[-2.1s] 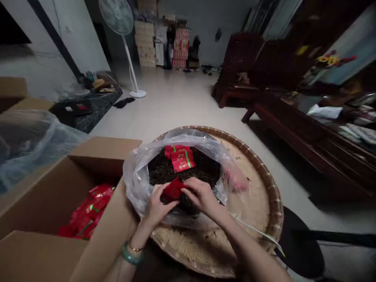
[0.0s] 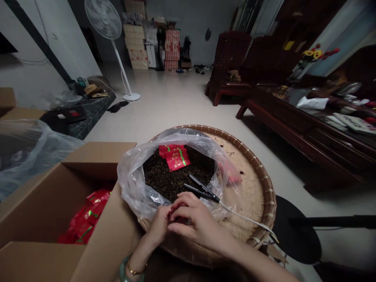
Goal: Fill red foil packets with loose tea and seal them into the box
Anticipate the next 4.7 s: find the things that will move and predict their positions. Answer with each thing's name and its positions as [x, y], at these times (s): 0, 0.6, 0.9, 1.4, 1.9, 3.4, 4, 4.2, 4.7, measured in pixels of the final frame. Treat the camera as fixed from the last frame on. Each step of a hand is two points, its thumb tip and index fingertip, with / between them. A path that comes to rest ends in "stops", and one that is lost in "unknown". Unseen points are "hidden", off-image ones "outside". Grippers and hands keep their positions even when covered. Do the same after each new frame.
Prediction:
red foil packet: [172, 213] [174, 213] [177, 219] [180, 230] [182, 223] [181, 203] [182, 204] [183, 209] [183, 208]
black corded heat sealer: [203, 191] [203, 191] [203, 191] [203, 191] [203, 191] [196, 184] [198, 191] [195, 191] [198, 184]
left hand: [181, 217]/[183, 220] [180, 216]/[187, 209] [182, 221]/[190, 214] [182, 225]/[188, 231] [193, 235]/[187, 233] [190, 201]/[187, 196] [192, 205]/[190, 199] [192, 208]/[190, 204] [193, 209]/[190, 205]
right hand: [169, 229]/[169, 224] [182, 220]/[181, 228] [188, 221]/[185, 221] [185, 246]/[186, 243] unknown

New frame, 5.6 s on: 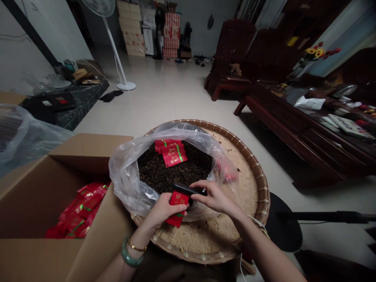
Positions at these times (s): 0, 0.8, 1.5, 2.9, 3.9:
red foil packet: [174, 155] [174, 155] [174, 155] [175, 157] [175, 190]
black corded heat sealer: [189, 190] [193, 186] [194, 181] [197, 186] [197, 186]
left hand: [189, 207]/[186, 202] [188, 205]/[186, 201] [188, 204]/[183, 200] [161, 180]/[156, 171] [173, 190]/[171, 186]
right hand: [191, 197]/[188, 189] [193, 194]/[190, 184] [198, 183]/[197, 176] [176, 164]/[174, 165] [183, 184]/[180, 186]

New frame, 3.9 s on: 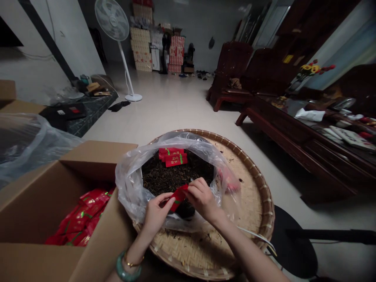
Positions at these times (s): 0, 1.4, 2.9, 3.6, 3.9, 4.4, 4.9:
red foil packet: [178, 197] [182, 200] [156, 194] [157, 194] [158, 195] [161, 196] [168, 196]
left hand: [176, 198]/[174, 194] [176, 206]/[178, 188] [162, 196]/[158, 185] [163, 195]/[158, 186] [164, 196]/[159, 186] [165, 197]/[161, 186] [170, 200]/[167, 187]
right hand: [186, 191]/[183, 193] [186, 192]/[174, 202] [170, 186]/[165, 178] [187, 171]/[182, 168] [186, 170]/[177, 170] [187, 173]/[182, 169] [191, 173]/[189, 170]

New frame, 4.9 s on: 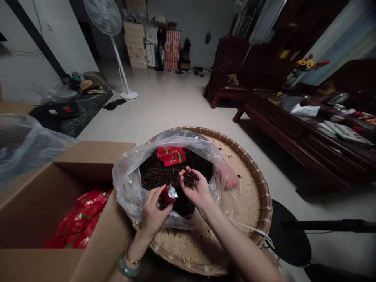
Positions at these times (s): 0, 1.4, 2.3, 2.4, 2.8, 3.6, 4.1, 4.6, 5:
red foil packet: [167, 196] [167, 196] [158, 196] [158, 195] [160, 195] [160, 195] [163, 197] [164, 195] [170, 194]
handful of loose tea leaves: [189, 180] [176, 189] hidden hidden hidden hidden hidden hidden hidden
left hand: [169, 199]/[166, 186] [169, 199]/[168, 187] [163, 194]/[157, 185] [163, 194]/[157, 184] [165, 195]/[160, 184] [165, 196]/[159, 184] [165, 196]/[159, 184] [169, 197]/[164, 184] [174, 203]/[171, 193]
right hand: [190, 171]/[188, 169] [176, 191]/[169, 185] [171, 186]/[169, 182] [173, 182]/[170, 180] [177, 179]/[177, 177] [167, 192]/[162, 183] [163, 197]/[168, 190] [167, 191]/[166, 196] [175, 188]/[174, 193]

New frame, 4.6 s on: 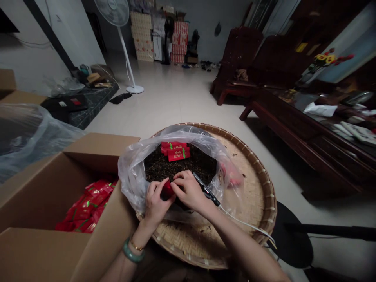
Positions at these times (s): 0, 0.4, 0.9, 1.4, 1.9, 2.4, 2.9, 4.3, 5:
red foil packet: [167, 189] [173, 189] [177, 194] [177, 200] [181, 198] [173, 194] [176, 198] [181, 204] [174, 203]
left hand: [172, 191]/[168, 179] [177, 197]/[175, 187] [179, 200]/[179, 195] [182, 204]/[184, 195] [186, 209]/[185, 199] [180, 199]/[179, 193] [181, 202]/[182, 192] [182, 193]/[179, 193] [183, 206]/[183, 195]
right hand: [171, 185]/[170, 190] [179, 182]/[177, 187] [181, 201]/[183, 195] [186, 203]/[187, 203] [187, 196]/[192, 201] [189, 187]/[187, 181] [185, 201]/[180, 200] [181, 193]/[181, 196] [187, 185]/[184, 178]

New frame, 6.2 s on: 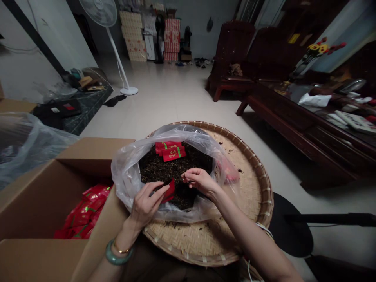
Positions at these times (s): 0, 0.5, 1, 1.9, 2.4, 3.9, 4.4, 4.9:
red foil packet: [167, 192] [169, 198] [172, 199] [169, 204] [171, 201] [170, 197] [173, 200] [177, 205]
left hand: [161, 193]/[169, 187] [165, 191]/[169, 191] [167, 196]/[170, 198] [164, 208]/[168, 209] [160, 200]/[166, 201] [169, 197]/[170, 186] [178, 204]/[178, 199] [186, 210]/[185, 199]
right hand: [184, 175]/[185, 176] [172, 187]/[173, 188] [176, 193]/[168, 196] [177, 183]/[173, 181] [170, 176]/[167, 176] [175, 195]/[173, 196] [185, 178]/[186, 172] [178, 183]/[178, 189]

